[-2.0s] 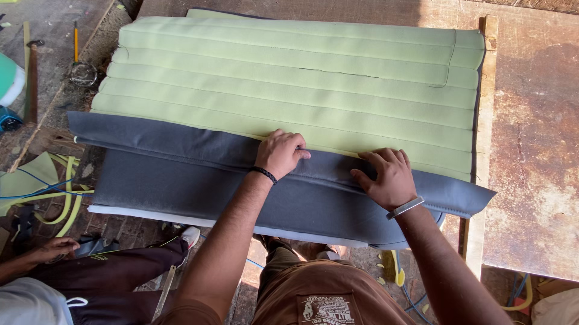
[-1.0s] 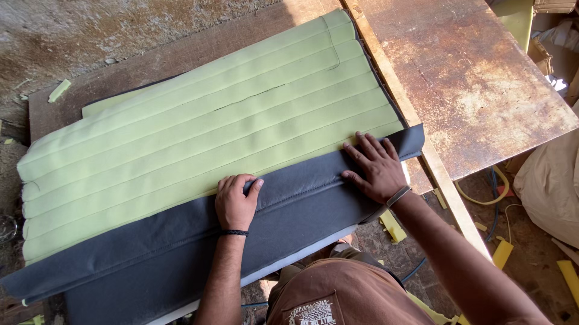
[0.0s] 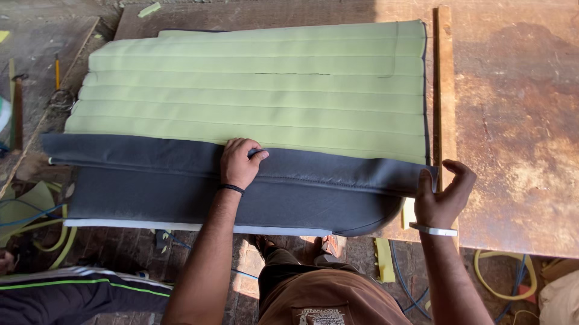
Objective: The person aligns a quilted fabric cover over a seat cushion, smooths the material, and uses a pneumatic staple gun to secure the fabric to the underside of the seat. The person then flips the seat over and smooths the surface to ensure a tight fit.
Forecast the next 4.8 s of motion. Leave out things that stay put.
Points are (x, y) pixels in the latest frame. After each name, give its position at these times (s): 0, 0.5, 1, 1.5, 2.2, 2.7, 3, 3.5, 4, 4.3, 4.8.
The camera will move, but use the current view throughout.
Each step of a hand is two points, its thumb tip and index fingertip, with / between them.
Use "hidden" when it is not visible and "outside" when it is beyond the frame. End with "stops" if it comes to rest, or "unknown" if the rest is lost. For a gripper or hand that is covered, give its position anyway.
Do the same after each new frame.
quilted grey seat cover with yellow foam backing: (249, 107) (251, 119) (242, 111) (219, 105) (209, 99) (204, 69) (208, 48) (207, 62) (214, 93) (216, 88) (239, 86)
left hand: (267, 152)/(258, 149) (236, 178)/(211, 156) (207, 169)/(191, 141) (170, 208)/(170, 208) (299, 98)/(296, 95) (247, 130)/(229, 102) (255, 109)/(241, 79) (246, 123)/(232, 99) (228, 170)/(217, 147) (229, 174)/(218, 151) (230, 181)/(229, 165)
right hand: (426, 171)/(447, 165) (281, 206)/(271, 177) (276, 168)/(270, 154) (309, 128)/(302, 126) (295, 183)/(310, 157) (334, 105)/(343, 103) (341, 104)/(353, 98) (344, 107)/(349, 97) (343, 76)/(341, 81) (298, 36)/(311, 28) (324, 89)/(320, 73)

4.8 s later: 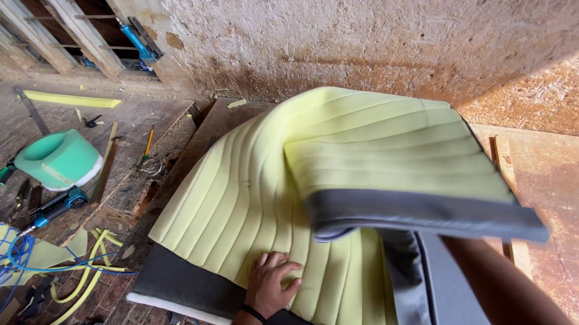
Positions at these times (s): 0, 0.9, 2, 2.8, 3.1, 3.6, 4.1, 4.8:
quilted grey seat cover with yellow foam backing: (317, 185) (309, 191) (307, 230) (322, 213) (365, 240) (366, 244) (353, 223) (313, 184)
left hand: (299, 279)/(300, 262) (325, 277)/(324, 272) (255, 161)/(237, 143) (137, 98)/(148, 100) (208, 203)/(216, 182) (265, 160)/(247, 150) (160, 95)/(166, 101) (265, 220)/(247, 192)
right hand: (393, 198)/(387, 182) (330, 140)/(305, 123) (405, 258)/(406, 261) (510, 235)/(496, 227) (486, 204)/(489, 195) (465, 221)/(471, 203) unknown

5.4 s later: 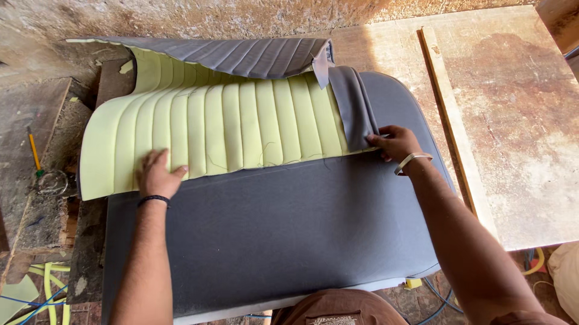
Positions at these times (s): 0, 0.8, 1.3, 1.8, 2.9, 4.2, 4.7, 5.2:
quilted grey seat cover with yellow foam backing: (231, 113) (270, 68) stops
left hand: (193, 166)/(173, 143) (368, 188)/(365, 160) (407, 195)/(412, 175) (417, 203)/(426, 187) outside (167, 290)/(160, 260) outside (10, 316)/outside
right hand: (368, 138)/(376, 133) (386, 236)/(389, 220) (389, 242)/(389, 229) (410, 273)/(410, 265) outside (175, 281)/(178, 266) (141, 277)/(140, 245) (109, 278)/(121, 252)

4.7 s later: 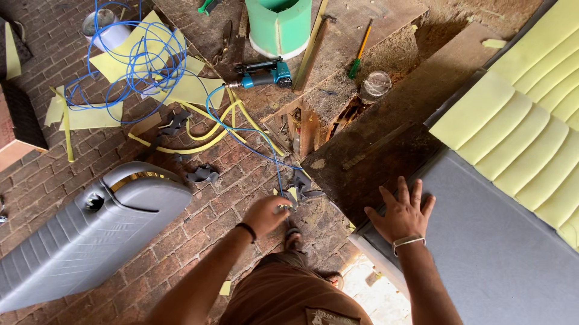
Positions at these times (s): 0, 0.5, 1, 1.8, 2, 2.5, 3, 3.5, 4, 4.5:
quilted grey seat cover with yellow foam backing: (525, 126) (525, 126) (525, 126) (525, 126) (525, 126) (525, 126) (525, 126) outside outside outside
teal pneumatic staple gun: (264, 74) (264, 74) (274, 75) (358, 233) outside outside outside outside stops
blue air hose: (213, 110) (195, 98) (238, 102) (248, 134) outside outside outside hidden hidden hidden
left hand: (289, 212)/(291, 204) (264, 131)/(260, 116) (277, 93)/(284, 77) (322, 240)/(355, 237) outside (450, 258)/(455, 260) outside outside outside outside
right hand: (367, 210)/(383, 187) (342, 183)/(358, 173) (300, 167)/(319, 167) (354, 251)/(365, 244) outside outside outside outside outside outside

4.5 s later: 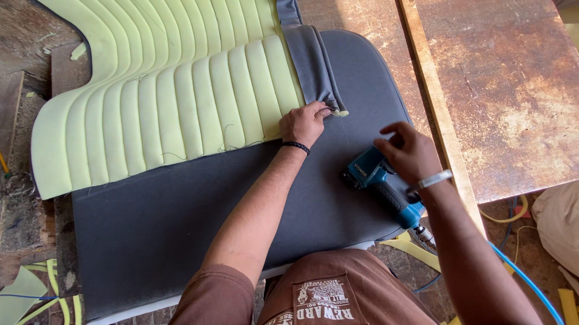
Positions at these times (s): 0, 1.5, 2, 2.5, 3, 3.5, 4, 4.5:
quilted grey seat cover with yellow foam backing: (185, 90) (186, 97) (186, 91) (207, 98) (245, 87) (241, 87) (228, 108) (215, 111)
teal pneumatic staple gun: (380, 183) (373, 129) (365, 125) (370, 124) (279, 195) (245, 201) (162, 230) (119, 212)
blue air hose: (525, 278) (368, 244) (373, 251) (353, 240) (241, 298) outside outside outside
left hand: (327, 110)/(324, 109) (338, 125)/(338, 116) (297, 137)/(297, 110) (137, 164)/(143, 145) (71, 184)/(84, 178) (82, 180)/(96, 182) (87, 183)/(99, 182) (105, 188)/(111, 187)
right hand: (374, 144)/(384, 134) (362, 135)/(368, 138) (358, 134)/(364, 139) (359, 130)/(367, 135) (275, 205)/(290, 204) (240, 209)/(255, 211) (164, 232)/(171, 238) (124, 215)/(131, 220)

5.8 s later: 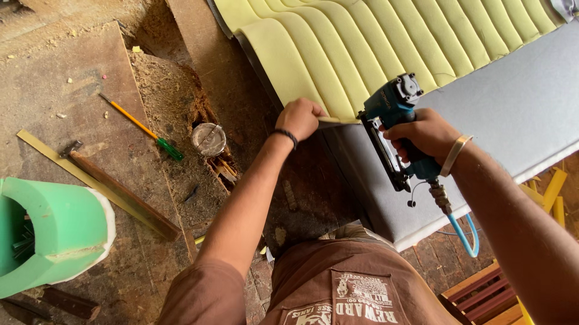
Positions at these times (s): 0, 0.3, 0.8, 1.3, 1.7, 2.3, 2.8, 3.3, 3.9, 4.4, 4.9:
quilted grey seat cover with yellow foam backing: (380, 45) (372, 48) (381, 48) (366, 21) (382, 8) (369, 14) (394, 18) (386, 18) (387, 13) (379, 19) (384, 19)
teal pneumatic staple gun: (398, 126) (386, 131) (376, 132) (500, 129) (561, 97) (565, 103) outside outside outside (573, 22) (568, 26)
blue air hose: (469, 244) (464, 239) (464, 224) (535, 223) (553, 212) outside outside outside outside outside outside
left hand: (315, 117)/(325, 118) (322, 127)/(326, 129) (318, 129)/(324, 130) (350, 125)/(353, 107) (457, 87)/(440, 48) (464, 44)/(451, 34) (468, 61)/(474, 44) (509, 27)/(501, 27) (481, 46)/(499, 36) (476, 46)/(488, 39) (463, 51)/(474, 45)
right hand: (386, 135)/(383, 135) (376, 141)/(377, 142) (368, 145)/(373, 150) (480, 139)/(496, 133) (550, 101)/(563, 101) (555, 105)/(561, 110) outside outside outside (564, 33)/(565, 37) (559, 33)/(560, 37)

